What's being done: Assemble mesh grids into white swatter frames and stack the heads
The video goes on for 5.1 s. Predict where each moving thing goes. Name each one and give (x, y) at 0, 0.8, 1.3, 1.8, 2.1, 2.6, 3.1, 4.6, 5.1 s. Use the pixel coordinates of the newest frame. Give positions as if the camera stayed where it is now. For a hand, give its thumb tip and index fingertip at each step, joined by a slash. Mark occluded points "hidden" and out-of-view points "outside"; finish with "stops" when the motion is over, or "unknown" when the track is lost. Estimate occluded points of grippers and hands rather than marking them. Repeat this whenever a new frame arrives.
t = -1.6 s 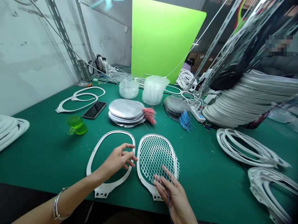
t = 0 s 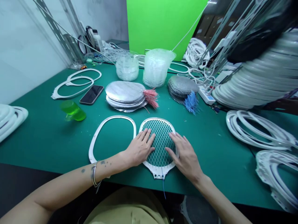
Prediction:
clear plastic ribbed spacer: hidden hidden hidden hidden hidden hidden hidden (153, 54) (154, 96)
left hand: (156, 147)/(156, 133) (161, 185)/(169, 175) (159, 189)/(163, 188) (163, 189)/(169, 192) (159, 188)/(165, 192) (161, 186)/(165, 192) (165, 194)/(165, 199) unknown
right hand: (165, 150)/(165, 133) (157, 157)/(155, 139) (157, 167)/(153, 142) stops

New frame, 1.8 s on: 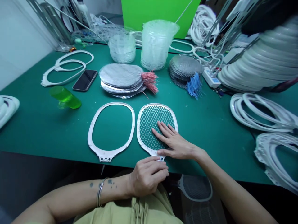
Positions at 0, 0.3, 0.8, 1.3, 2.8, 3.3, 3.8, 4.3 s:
clear plastic ribbed spacer: hidden hidden hidden hidden (151, 29) (153, 78) (162, 127) (159, 128)
left hand: (162, 173)/(168, 175) (158, 171)/(164, 174) (161, 170)/(165, 175) (164, 177)/(165, 181) unknown

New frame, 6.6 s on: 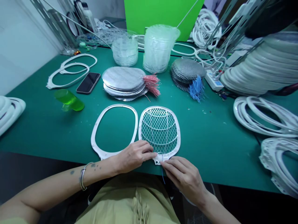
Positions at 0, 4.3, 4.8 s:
clear plastic ribbed spacer: (159, 131) (204, 146) (204, 146)
diamond mesh with blue wire: hidden (190, 59) (163, 93)
right hand: (166, 168)/(160, 163) (220, 32)/(218, 36) (189, 113)/(171, 115)

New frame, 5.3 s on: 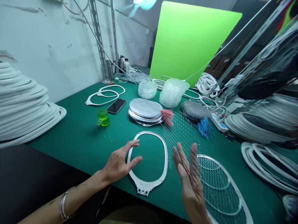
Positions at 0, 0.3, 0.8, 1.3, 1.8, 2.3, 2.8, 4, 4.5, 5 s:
diamond mesh with blue wire: (181, 140) (165, 155) (156, 156) (151, 155) (151, 156) (151, 155) (151, 154) (150, 150) stops
left hand: (143, 160)/(142, 142) (140, 185)/(142, 153) (136, 151)/(138, 139) (133, 151)/(137, 139) (137, 156)/(145, 147) (143, 169)/(149, 156) (148, 206)/(156, 209) unknown
right hand: (181, 166)/(189, 146) (171, 181)/(152, 162) (159, 176)/(140, 158) (153, 173)/(137, 157) (149, 181)/(142, 155) (148, 170)/(143, 155) (149, 182)/(144, 154) (152, 137)/(149, 135) (146, 85)/(148, 83) (150, 98)/(150, 100)

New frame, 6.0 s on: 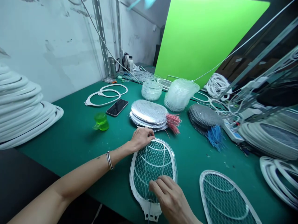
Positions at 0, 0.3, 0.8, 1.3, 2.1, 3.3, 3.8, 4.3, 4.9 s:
left hand: (155, 137)/(153, 138) (155, 137)/(153, 139) (154, 137)/(152, 139) (153, 138)/(152, 138) (152, 138)/(155, 140) (141, 202)/(147, 207) (140, 212)/(150, 209) (144, 197)/(153, 189) (154, 115)/(152, 111)
right hand: (156, 187)/(151, 191) (156, 186)/(151, 190) (156, 186)/(151, 190) (153, 184)/(152, 185) (156, 139)/(162, 140) outside/(153, 221) (160, 221)/(153, 206) (160, 219)/(149, 205) (169, 146)/(168, 148)

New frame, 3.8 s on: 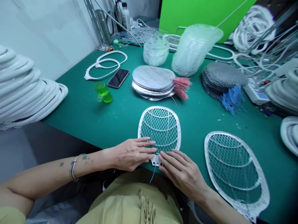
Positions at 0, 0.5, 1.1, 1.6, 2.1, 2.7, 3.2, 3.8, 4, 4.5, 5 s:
fine silver mesh with red wire: hidden hidden (151, 72) (152, 76) (148, 67) (168, 135) (165, 135) stops
left hand: (148, 160)/(156, 159) (149, 150)/(158, 145) (157, 78)/(156, 74) (157, 80)/(156, 75) (148, 70)/(153, 63) (148, 139)/(163, 139) (148, 138)/(161, 133) (173, 129)/(175, 117) (173, 130)/(175, 118) (161, 125)/(165, 111) (165, 185)/(169, 183)
right hand: (164, 166)/(158, 157) (165, 165)/(155, 156) (174, 108)/(173, 111) (172, 78)/(176, 76) (171, 49)/(175, 63) (171, 150)/(169, 147) (167, 148)/(170, 154) (167, 150)/(164, 152) (174, 164)/(167, 168) (162, 155)/(160, 128) (162, 156)/(155, 134)

